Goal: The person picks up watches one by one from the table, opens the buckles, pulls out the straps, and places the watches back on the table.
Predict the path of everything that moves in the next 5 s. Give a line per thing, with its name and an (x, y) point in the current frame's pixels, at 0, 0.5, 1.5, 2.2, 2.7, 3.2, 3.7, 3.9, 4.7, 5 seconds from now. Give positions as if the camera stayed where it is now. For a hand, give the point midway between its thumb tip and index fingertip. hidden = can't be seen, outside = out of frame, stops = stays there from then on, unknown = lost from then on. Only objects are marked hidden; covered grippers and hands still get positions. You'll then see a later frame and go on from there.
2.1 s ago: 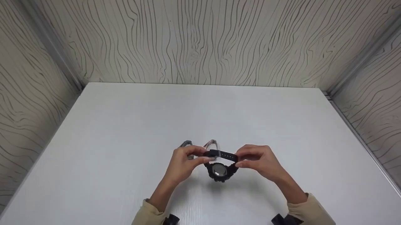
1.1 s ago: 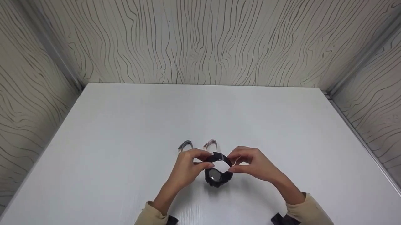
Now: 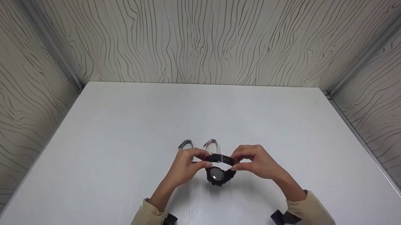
left hand: (217, 166) (217, 166) (216, 166) (215, 165) (215, 165) (206, 160) (204, 160) (204, 159) (211, 157) (213, 157)
right hand: (236, 171) (237, 171) (237, 170) (237, 170) (237, 169) (244, 165) (243, 162) (244, 161) (245, 156) (246, 156)

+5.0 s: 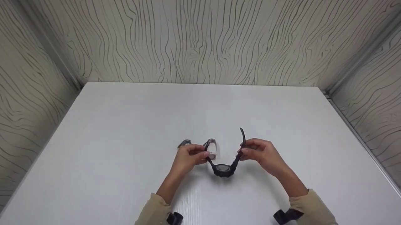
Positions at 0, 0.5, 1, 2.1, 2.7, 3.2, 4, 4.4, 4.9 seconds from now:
black round sports watch: (224, 166) (230, 165) (234, 165) (241, 158) (242, 154) (243, 158) stops
left hand: (213, 157) (221, 157) (225, 158) (232, 154) (233, 153) (231, 153) (217, 144) (209, 141) (204, 141)
right hand: (245, 155) (250, 155) (253, 155) (258, 153) (258, 151) (259, 150) (263, 147) (262, 143) (254, 141)

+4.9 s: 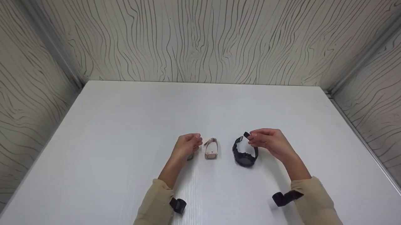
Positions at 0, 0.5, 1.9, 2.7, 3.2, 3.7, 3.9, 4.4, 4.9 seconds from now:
left hand: (205, 140) (207, 144) (209, 148) (210, 149) (211, 147) (214, 145) (213, 145) (217, 149) (219, 152)
right hand: (255, 140) (238, 141) (226, 149) (226, 150) (225, 149) (228, 146) (228, 146) (227, 150) (228, 153)

